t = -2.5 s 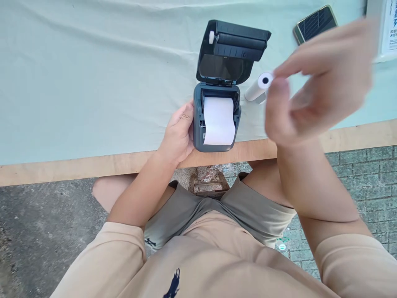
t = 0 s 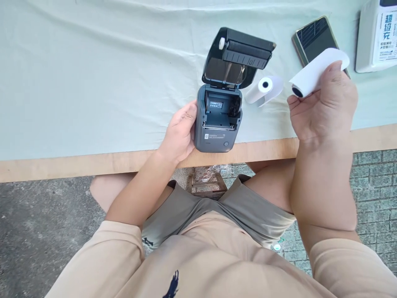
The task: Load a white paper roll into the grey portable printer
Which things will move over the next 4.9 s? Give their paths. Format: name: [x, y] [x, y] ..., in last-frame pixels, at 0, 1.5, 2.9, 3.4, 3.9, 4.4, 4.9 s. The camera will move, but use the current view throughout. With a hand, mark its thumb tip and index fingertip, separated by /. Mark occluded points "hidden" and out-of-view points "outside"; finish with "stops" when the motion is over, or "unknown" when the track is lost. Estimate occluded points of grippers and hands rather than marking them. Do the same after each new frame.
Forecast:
white paper roll with wide black core: [316, 74] [292, 86] stops
white paper roll with narrow core: [259, 90] [259, 90] [227, 110] [224, 112] [218, 119] stops
left hand: [195, 101]/[213, 104] [194, 101]/[213, 104] [195, 100]/[211, 103] [195, 100]/[211, 106] [194, 99]/[209, 104] [194, 100]/[209, 106] [212, 124]/[211, 104]
right hand: [328, 66]/[311, 70] [280, 92]/[300, 64] [233, 112]/[229, 103] [227, 112]/[228, 115] [216, 136]/[219, 140] [212, 143]/[218, 143] [210, 147]/[217, 140]

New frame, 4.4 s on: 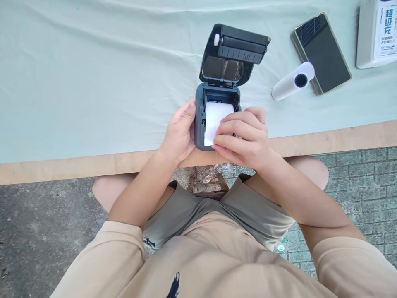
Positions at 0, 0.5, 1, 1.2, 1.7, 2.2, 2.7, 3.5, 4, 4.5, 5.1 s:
grey portable printer: [217, 111] [217, 110] [218, 112] [217, 112] [217, 115] [218, 115] [220, 118] [223, 116] [217, 115] stops
white paper roll with narrow core: [218, 118] [217, 115] [219, 118] [219, 118] [218, 134] [219, 134] [220, 137] [221, 135] [219, 136] [217, 137] [215, 135]
left hand: [194, 100]/[209, 105] [212, 123]/[211, 103] [214, 130]/[211, 102] [214, 126]/[210, 104] [215, 131]/[210, 105] [208, 108]/[215, 99] [212, 113]/[218, 102] [212, 111]/[221, 103] [197, 102]/[209, 101] [193, 106]/[210, 103] [193, 106]/[208, 104]
right hand: [213, 142]/[219, 142] [210, 146]/[218, 138] [253, 81]/[282, 19] [245, 90]/[246, 70] [234, 111]/[235, 84] [226, 117]/[231, 85] [229, 119]/[230, 88] [231, 117]/[232, 89] [224, 98]/[217, 88] [221, 111]/[218, 84] [223, 126]/[222, 83]

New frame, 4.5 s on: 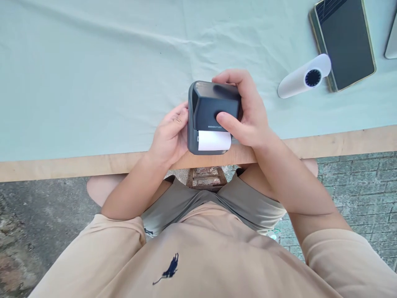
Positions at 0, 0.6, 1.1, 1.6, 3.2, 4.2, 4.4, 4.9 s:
white paper roll with narrow core: [214, 141] [212, 139] [220, 114] [216, 112] hidden [271, 60] [268, 63] [257, 69]
left hand: [188, 107]/[206, 106] [188, 107]/[204, 107] [190, 108]/[207, 109] [188, 106]/[203, 101] [186, 104]/[205, 99] [186, 103]/[206, 98] [186, 103]/[206, 99] [183, 104]/[204, 102]
right hand: [217, 118]/[215, 84] [220, 133]/[219, 86] [290, 27]/[243, 83] [235, 109]/[235, 107] unknown

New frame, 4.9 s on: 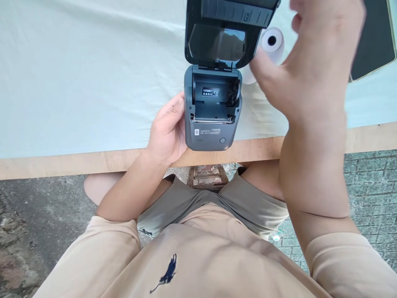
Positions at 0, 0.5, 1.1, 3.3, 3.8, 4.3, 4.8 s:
white paper roll with wide black core: [337, 62] [337, 62] [315, 65] [299, 63] [292, 67] [252, 115] [220, 154]
left hand: [181, 95]/[204, 93] [186, 96]/[206, 91] [191, 98]/[206, 90] [192, 98]/[203, 93] [192, 99]/[204, 92] [194, 100]/[204, 92] [197, 102]/[203, 95]

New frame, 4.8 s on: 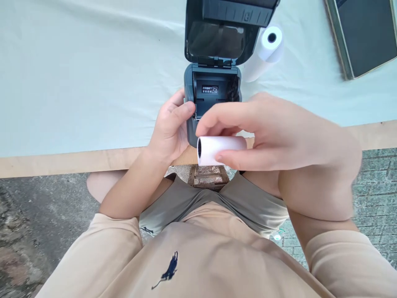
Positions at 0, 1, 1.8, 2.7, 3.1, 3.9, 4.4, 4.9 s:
white paper roll with wide black core: [221, 150] [221, 137] [226, 141] [220, 102] [216, 106] [210, 101] [208, 99] [216, 109]
left hand: [198, 99]/[204, 92] [198, 99]/[204, 102] [198, 99]/[203, 93] [197, 101]/[205, 92] [199, 100]/[206, 93] [191, 95]/[202, 88] [202, 110]/[198, 97] [211, 124]/[205, 98]
right hand: [220, 138]/[210, 120] [228, 140]/[209, 126] [219, 152]/[208, 136] [214, 104]/[220, 85] [218, 104]/[218, 94] [214, 126]/[211, 120] [208, 129]/[208, 133] unknown

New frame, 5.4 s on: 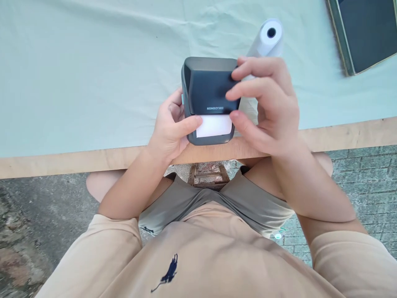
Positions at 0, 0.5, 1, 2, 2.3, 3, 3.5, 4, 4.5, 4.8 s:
grey portable printer: [212, 100] [213, 103] [214, 104] [213, 105] [214, 105] [215, 104] [215, 103] [217, 108] [214, 102] [214, 103]
white paper roll with wide black core: [214, 125] [212, 130] [213, 132] [215, 131] [214, 131] [215, 131] [211, 131] [215, 114] [215, 105] [216, 109]
left hand: [207, 118]/[201, 97] [199, 98]/[207, 91] [200, 100]/[207, 94] [212, 127]/[203, 94] [213, 128]/[203, 92] [186, 88]/[202, 95] [187, 88]/[198, 96] [189, 93]/[201, 97] [189, 93]/[202, 89] [188, 90]/[201, 96]
right hand: [236, 115]/[226, 100] [226, 104]/[231, 59] [222, 110]/[229, 61] [213, 135]/[219, 72] [213, 134]/[218, 72] [225, 119]/[217, 69] [214, 129]/[219, 62] outside/[247, 15] unknown

